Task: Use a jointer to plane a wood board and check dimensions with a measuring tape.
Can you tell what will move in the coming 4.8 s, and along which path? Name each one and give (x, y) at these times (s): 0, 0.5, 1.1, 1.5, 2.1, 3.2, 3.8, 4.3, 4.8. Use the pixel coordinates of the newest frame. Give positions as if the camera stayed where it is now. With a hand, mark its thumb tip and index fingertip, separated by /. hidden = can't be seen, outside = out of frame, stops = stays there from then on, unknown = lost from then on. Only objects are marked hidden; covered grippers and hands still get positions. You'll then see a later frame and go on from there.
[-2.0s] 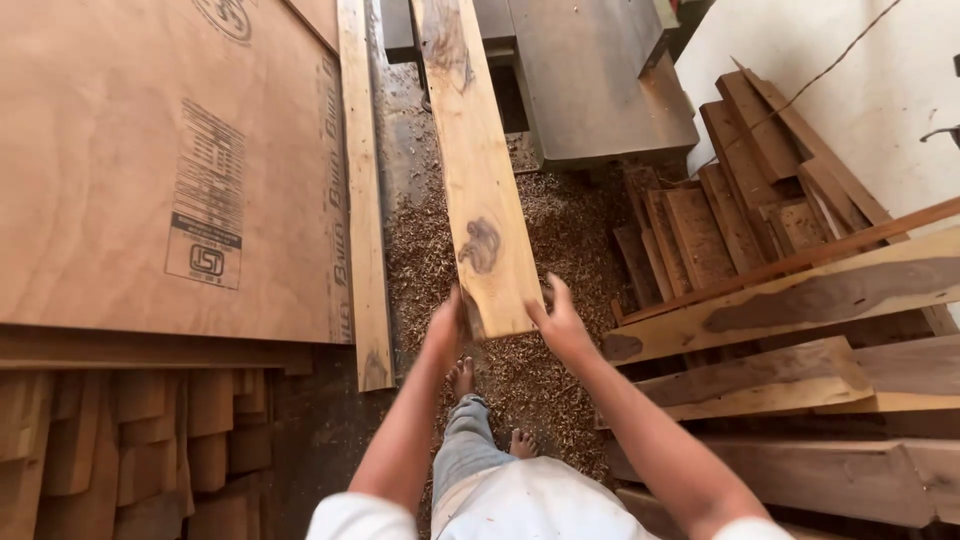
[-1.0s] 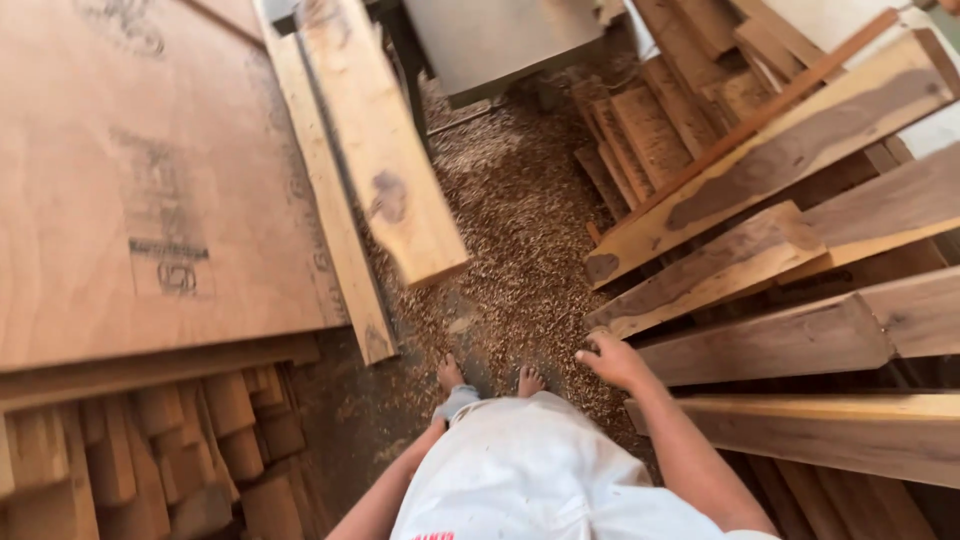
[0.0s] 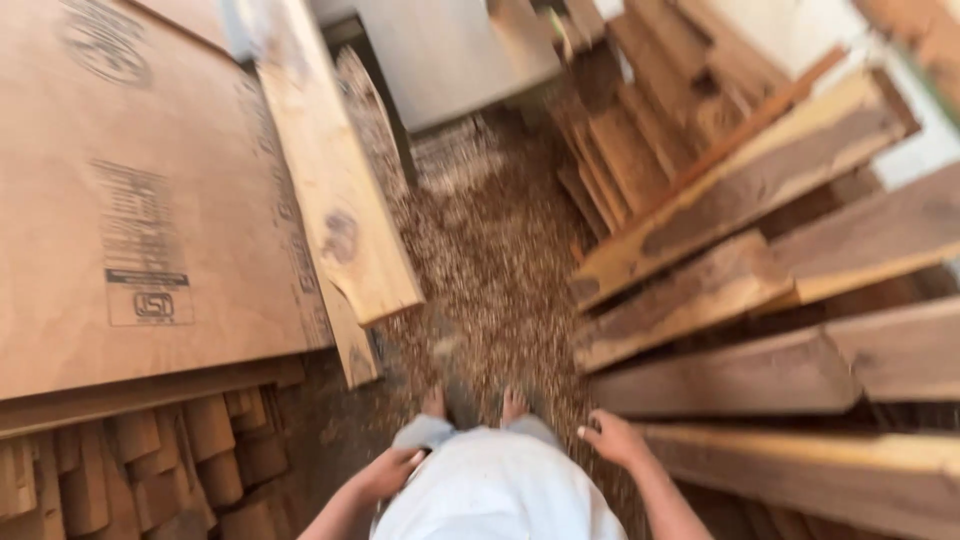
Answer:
long pale wooden board with dark knots: (322, 150) (322, 150) (322, 150) (322, 150) (257, 55) outside outside outside outside
measuring tape with green blade: (418, 453) (405, 367) (302, 249) (280, 178) (239, 114) outside outside (231, 329) (288, 366)
left hand: (421, 455)/(426, 455) (343, 379)/(368, 379) (287, 259)/(283, 255) (205, 206)/(205, 209) (168, 159)/(169, 161) outside outside (244, 303)/(245, 312) (303, 354)/(310, 358)
right hand: (579, 431)/(591, 417) (406, 370)/(396, 343) (370, 216)/(366, 205) (394, 124)/(403, 124) (368, 128)/(377, 98) (281, 89)/(293, 49) (297, 70)/(311, 41) outside unknown

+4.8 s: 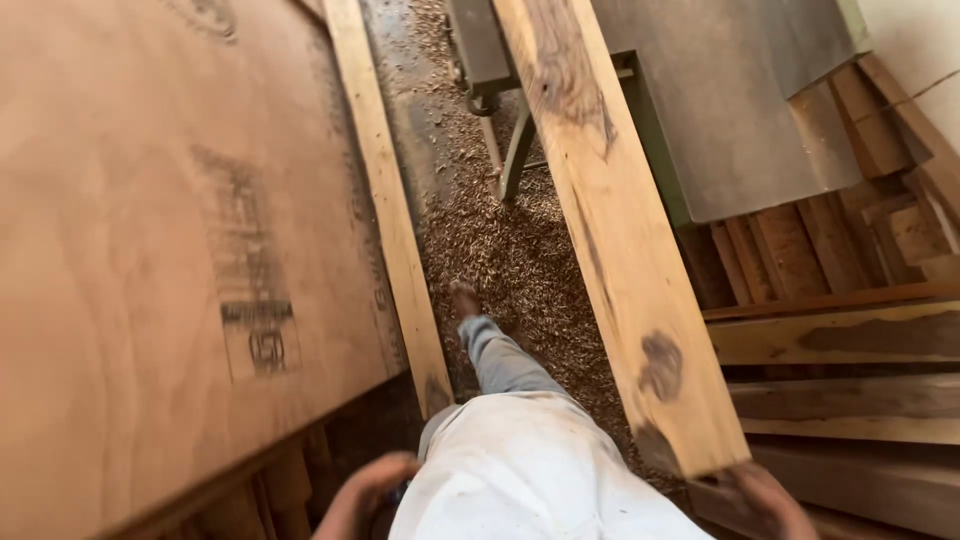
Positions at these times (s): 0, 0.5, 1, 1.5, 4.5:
long pale wooden board with dark knots: (501, 109) (635, 309) (671, 339) (751, 324) outside
measuring tape with green blade: (402, 489) (517, 519) hidden hidden hidden
left hand: (421, 478)/(423, 477) (537, 539)/(514, 518) (624, 488)/(573, 415) (701, 484)/(635, 377) outside

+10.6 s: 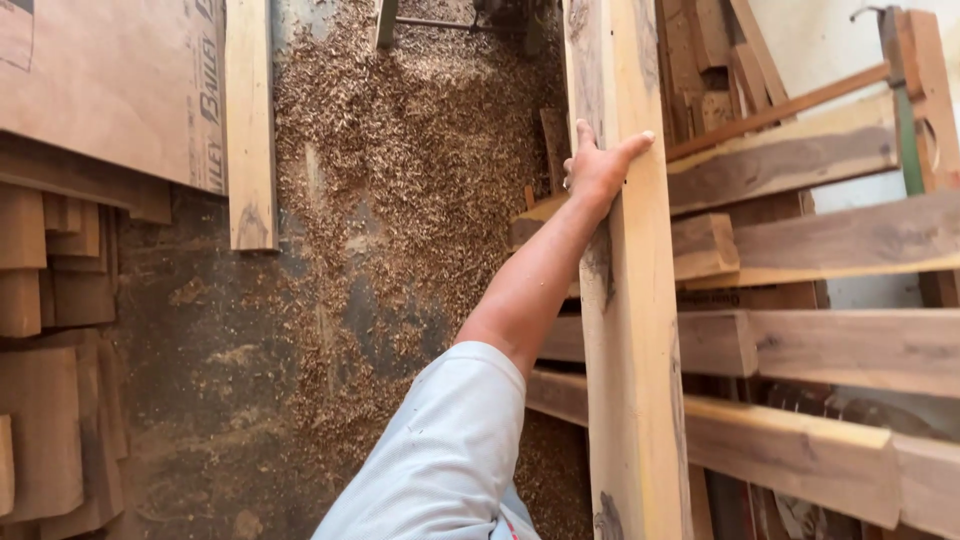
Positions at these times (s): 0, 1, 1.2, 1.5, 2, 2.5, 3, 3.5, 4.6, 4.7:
long pale wooden board with dark knots: (622, 225) (613, 41) (600, 10) outside outside outside outside outside outside outside
left hand: (650, 141)/(571, 122) outside (613, 69)/(578, 39) (607, 51)/(549, 22) outside outside outside outside outside outside

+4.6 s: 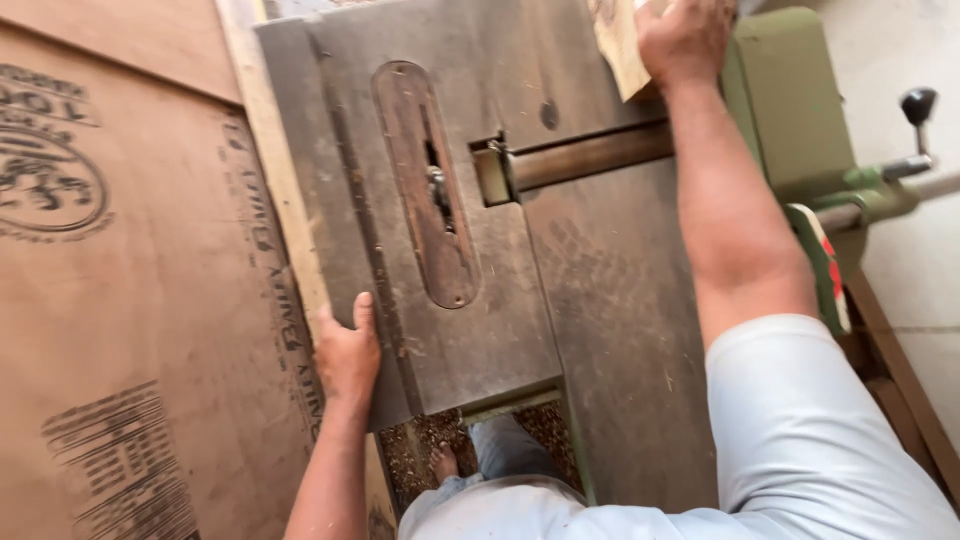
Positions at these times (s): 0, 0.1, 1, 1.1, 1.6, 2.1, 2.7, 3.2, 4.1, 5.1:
long pale wooden board with dark knots: (622, 37) (626, 27) hidden hidden hidden hidden (723, 256) (701, 314) (699, 279) (659, 160)
left hand: (367, 302)/(325, 309) (366, 300)/(322, 305) (360, 282)/(327, 286) (358, 277)/(323, 279) (358, 285)/(321, 292) (357, 288)/(319, 295) (365, 290)/(329, 298) (367, 287)/(329, 294) (359, 288)/(322, 297) (364, 294)/(327, 302)
right hand: (646, 13)/outside (646, 20)/outside outside/(699, 509) outside/(683, 500) (677, 487)/(703, 470) (690, 466)/(708, 450) (748, 391)/(838, 331) (727, 524)/(787, 473) (718, 445)/(767, 395) (670, 183)/(720, 123)

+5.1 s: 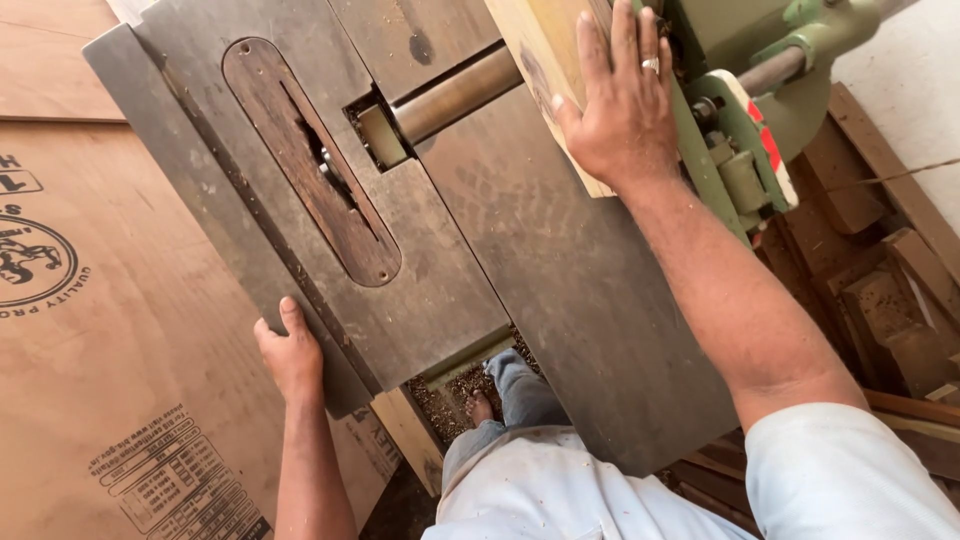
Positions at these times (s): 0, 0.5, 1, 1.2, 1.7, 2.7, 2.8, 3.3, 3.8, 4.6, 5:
long pale wooden board with dark knots: (562, 67) outside outside outside (76, 141) outside outside outside stops
left hand: (289, 300)/(263, 314) (284, 303)/(271, 312) (291, 305)/(268, 320) (289, 301)/(267, 314) (269, 274)/(249, 281) outside outside outside outside outside outside

